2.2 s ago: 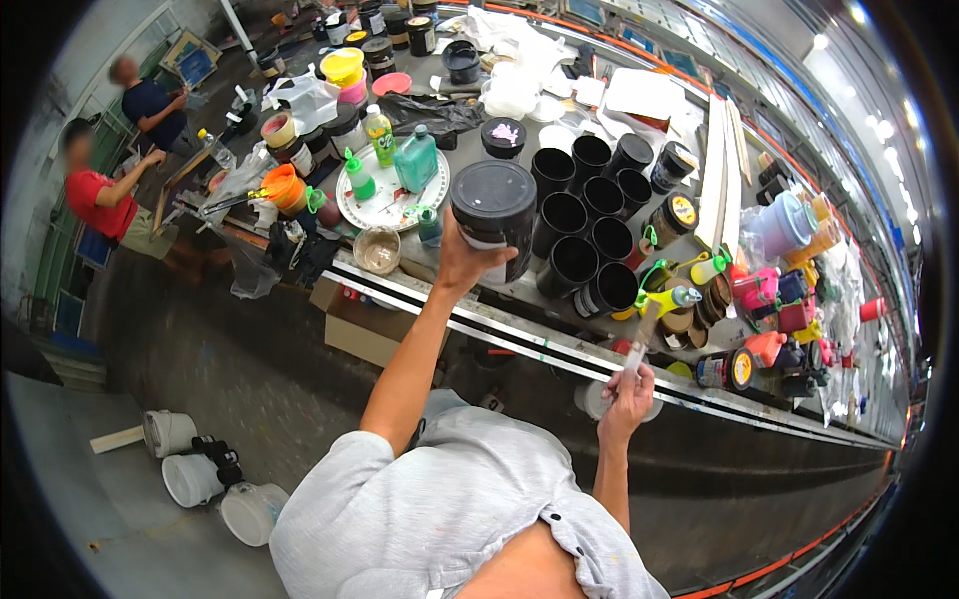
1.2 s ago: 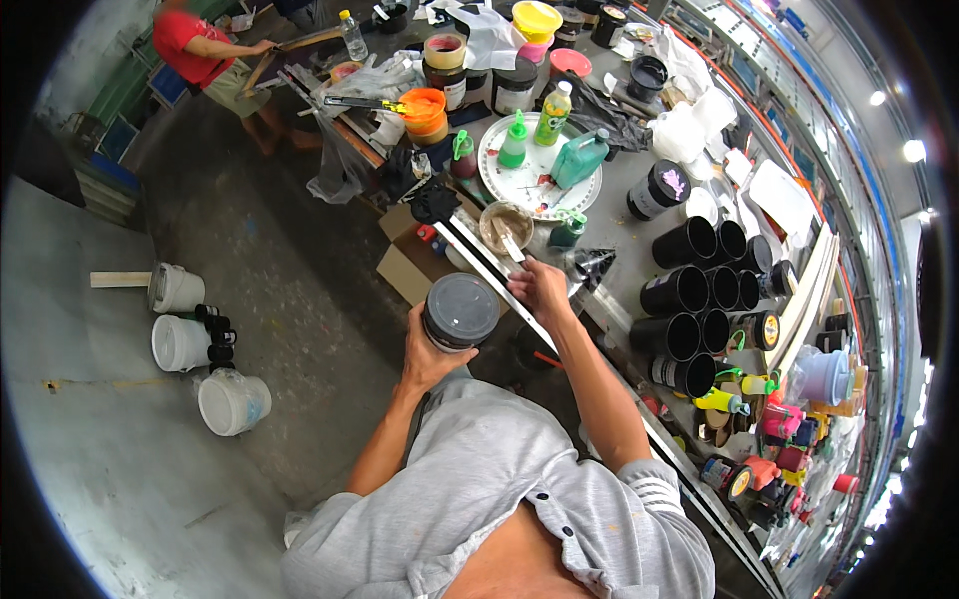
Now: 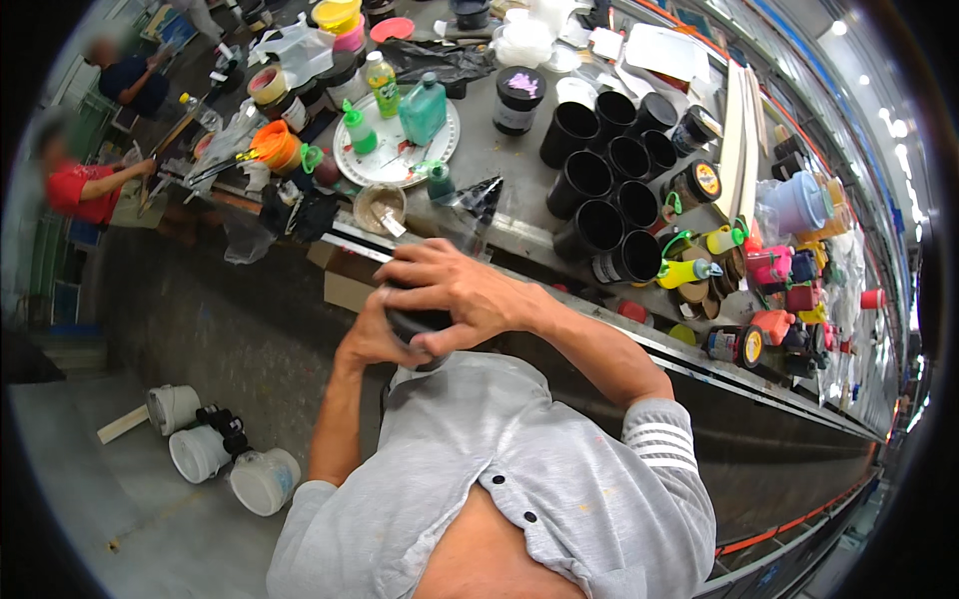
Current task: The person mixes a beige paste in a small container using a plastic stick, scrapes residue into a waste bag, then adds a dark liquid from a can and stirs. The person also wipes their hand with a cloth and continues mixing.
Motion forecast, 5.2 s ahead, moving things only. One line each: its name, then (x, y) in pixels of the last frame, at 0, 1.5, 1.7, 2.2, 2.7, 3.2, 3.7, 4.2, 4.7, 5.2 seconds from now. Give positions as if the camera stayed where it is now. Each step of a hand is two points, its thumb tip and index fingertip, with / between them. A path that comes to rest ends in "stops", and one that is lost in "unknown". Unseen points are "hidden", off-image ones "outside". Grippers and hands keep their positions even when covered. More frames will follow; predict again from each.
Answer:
black jar with white label: (421, 332) (433, 298) (428, 304) (357, 322) (322, 260) (311, 192) (335, 168) (324, 147) (327, 154) (342, 159)
black jar lid: (418, 304) (513, 225) stops
plastic mixing stick: (390, 222) (390, 222) (390, 222) (390, 222) (395, 211) (293, 200) (313, 167) (335, 159) (355, 174) (371, 190)
left hand: (424, 363)/(421, 286) (446, 343)/(409, 259) (396, 337)/(389, 268) (314, 302)/(350, 286) (276, 258)/(303, 241) (263, 177)/(296, 161) (281, 150)/(320, 139) (274, 117)/(298, 113) (288, 122)/(298, 120) (310, 124)/(316, 122)
right hand: (425, 346)/(388, 305) (436, 344)/(444, 273) (427, 354)/(430, 278) (404, 289)/(398, 260) (418, 218)/(426, 222) (373, 223)/(366, 207) (337, 166)/(348, 169) (365, 172)/(368, 165) (373, 189)/(377, 183) (392, 199)/(395, 194)

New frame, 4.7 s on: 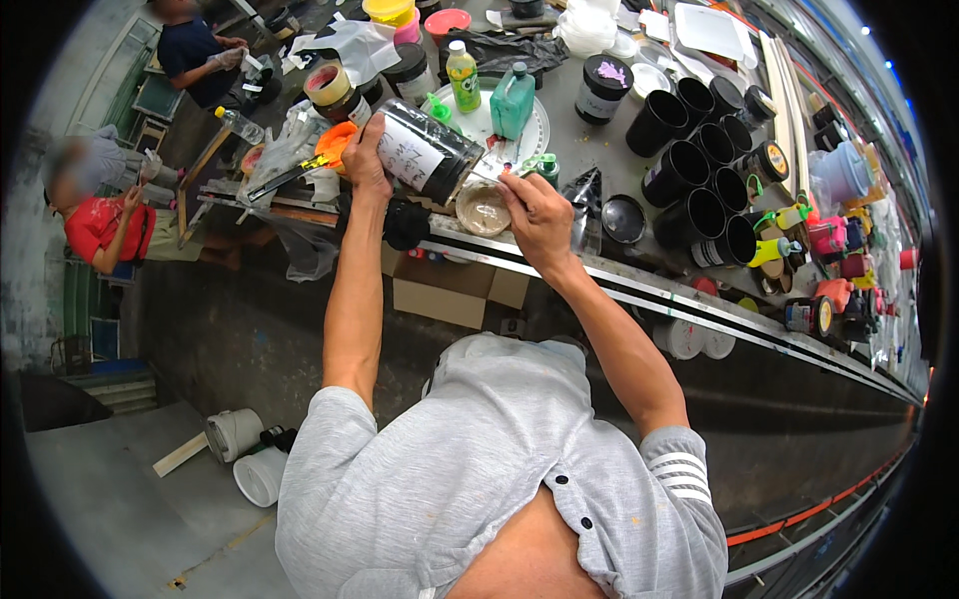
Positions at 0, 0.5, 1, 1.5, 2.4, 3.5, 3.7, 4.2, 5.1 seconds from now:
black jar with white label: (426, 151) (442, 157) (445, 157) (439, 156) (419, 187) (422, 197) stops
plastic mixing stick: (491, 172) (507, 189) (510, 188) (514, 194) (496, 176) (483, 190) (484, 195) (488, 204) (489, 203)
left hand: (378, 117)/(385, 115) (404, 119)/(405, 117) (407, 120)/(408, 116) (398, 121)/(403, 119) (358, 182)/(373, 180) (365, 207)/(379, 198) (368, 207)/(380, 199) (367, 205)/(376, 200) (367, 195)/(379, 191)
right hand: (504, 188)/(505, 181) (522, 198)/(523, 192) (527, 199)/(528, 195) (538, 209)/(538, 203) (518, 181)/(524, 185) (510, 204)/(512, 205) (510, 210)/(512, 211) (518, 222)/(520, 222) (511, 225)/(497, 209)

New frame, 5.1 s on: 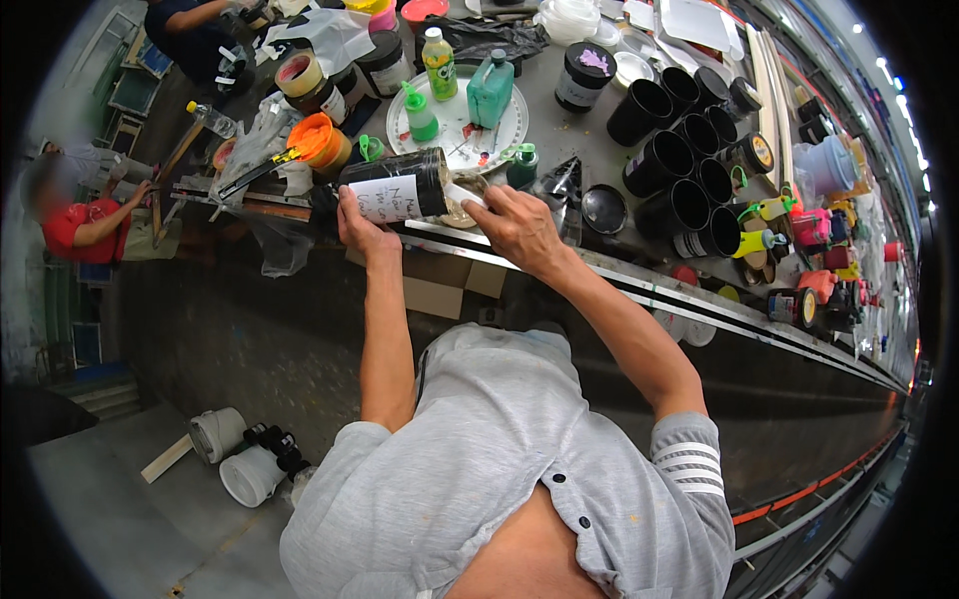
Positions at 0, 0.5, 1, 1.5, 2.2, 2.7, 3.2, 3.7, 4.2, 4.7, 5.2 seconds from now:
black jar with white label: (396, 189) (393, 190) (394, 197) (398, 189) (366, 201) (378, 275) (478, 302) (532, 290) (553, 293) (568, 302) (553, 313)
black jar lid: (602, 208) (602, 208) (602, 208) (602, 208) (602, 208) (602, 208) (611, 217) (588, 295) (566, 295) (594, 313) (664, 268)
plastic mixing stick: (465, 196) (472, 181) (464, 175) (467, 199) (472, 214) (483, 219) stops
left hand: (339, 190)/(351, 185) (334, 195)/(346, 187) (337, 205)/(352, 194) (341, 204)/(353, 194) (338, 228)/(358, 201) (385, 266)/(404, 245) (446, 287)/(477, 274) (481, 262)/(519, 267) (512, 260)/(548, 268) (515, 273)/(556, 269) (496, 320)/(536, 293)
right hand: (488, 218)/(473, 202) (499, 202)/(499, 196) (485, 189)/(489, 188) (479, 223)/(481, 220) (495, 231)/(494, 225) (562, 242)/(574, 230) (595, 235)/(638, 211) (573, 333)/(597, 253) (573, 335)/(554, 272) (611, 349)/(579, 283) (709, 250)/(658, 210)

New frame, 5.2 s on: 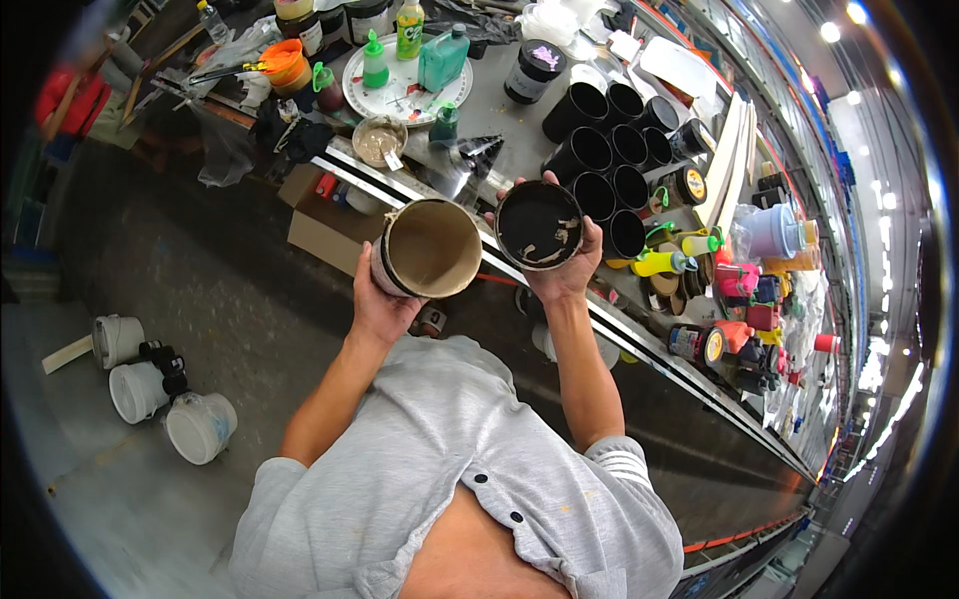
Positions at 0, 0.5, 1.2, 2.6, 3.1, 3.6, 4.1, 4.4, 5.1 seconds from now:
black jar with white label: (424, 252) (407, 291) (230, 438) (216, 42) outside outside stops
black jar lid: (538, 225) (451, 300) (215, 458) (205, 2) outside outside stops
stained white cloth: hidden hidden hidden hidden (273, 39) (280, 27) (289, 13) (281, 12) outside
left hand: (368, 241)/(414, 231) (352, 271)/(395, 263) (238, 372)/(267, 355) (219, 87)/(241, 43) outside (299, 24)/(302, 22) (299, 3)/(300, 4) outside outside
right hand: (591, 218)/(548, 173) (465, 320)/(459, 227) (296, 458)/(242, 408) (440, 86)/(469, 68) (306, 203)/(327, 212) (260, 161)/(288, 169) (273, 148)/(300, 137) (297, 225)/(312, 208) (300, 269)/(322, 228)

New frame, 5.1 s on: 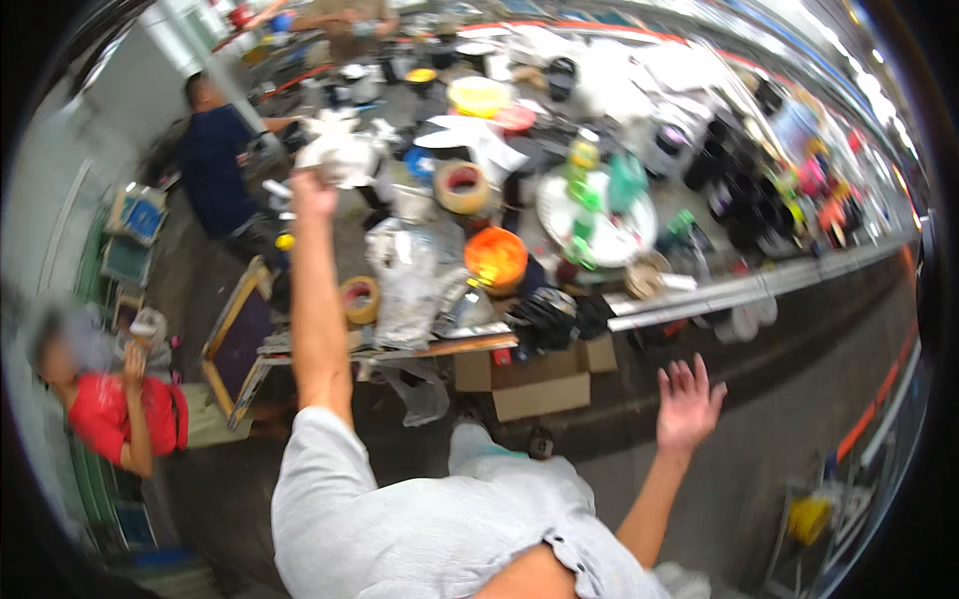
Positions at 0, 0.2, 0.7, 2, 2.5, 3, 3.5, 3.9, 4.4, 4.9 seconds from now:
stained white cloth: (339, 154) (340, 214) (706, 413) (669, 447) (644, 427) (615, 405) (644, 410) (607, 429) (576, 433) (361, 222)
left hand: (311, 160)/(319, 155) (315, 207)/(334, 179) (685, 401)/(703, 385) (662, 445)/(660, 432) (588, 429)/(583, 427) (591, 384)/(603, 378) (633, 437)/(642, 421) (614, 431)/(616, 424) (565, 419)/(570, 399) (322, 199)/(312, 188)
right hand: (727, 387)/(699, 358) (730, 359)/(693, 316) (750, 377)/(721, 315) (736, 402)/(713, 358) (768, 399)/(728, 333) (757, 391)/(730, 332) (697, 371)/(667, 349) (626, 388)/(589, 386) (606, 423)/(603, 424) (639, 441)/(632, 445)

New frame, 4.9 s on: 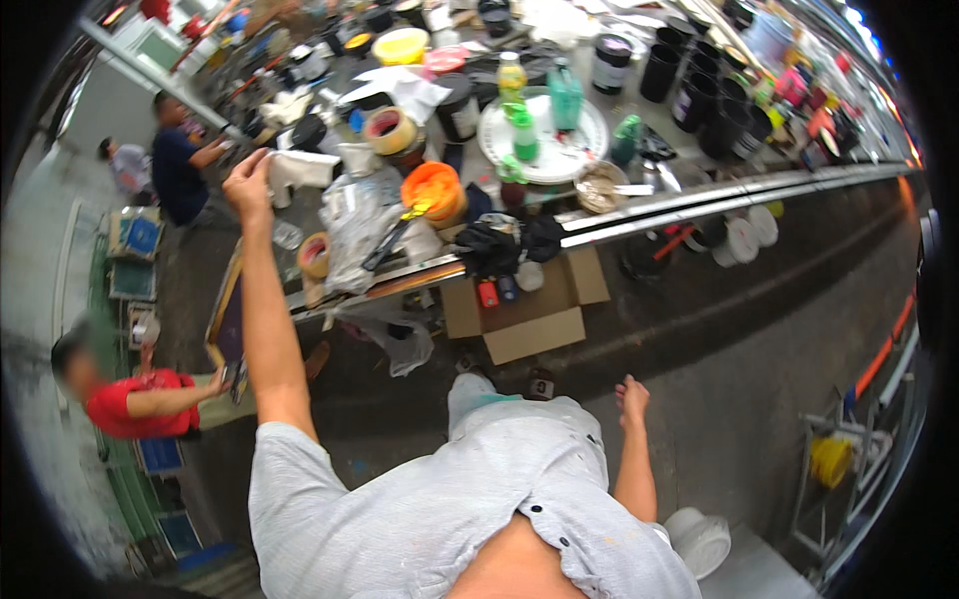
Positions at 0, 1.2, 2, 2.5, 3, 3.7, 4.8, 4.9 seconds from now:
plastic mixing stick: (632, 190) (626, 209) (366, 443) (258, 555) (224, 552) (168, 497) (121, 350) (120, 344)
small clear cup of beige paste: (601, 187) (609, 191) (353, 423) (260, 564) (230, 553) (176, 497) (126, 351) (125, 345)
left hand: (269, 160)/(260, 152) (572, 184)/(590, 185) (336, 397)/(354, 370) (269, 555)/(256, 535) (251, 547)/(243, 551) (190, 502)/(189, 494) (135, 355)/(137, 346) (134, 349)/(136, 340)
right hand: (629, 376)/(623, 380) (624, 216)/(626, 216) (395, 436)/(388, 434) (272, 543)/(261, 543) (235, 541)/(230, 546) (179, 494)/(175, 493) (128, 347)/(126, 347) (127, 341)/(125, 340)

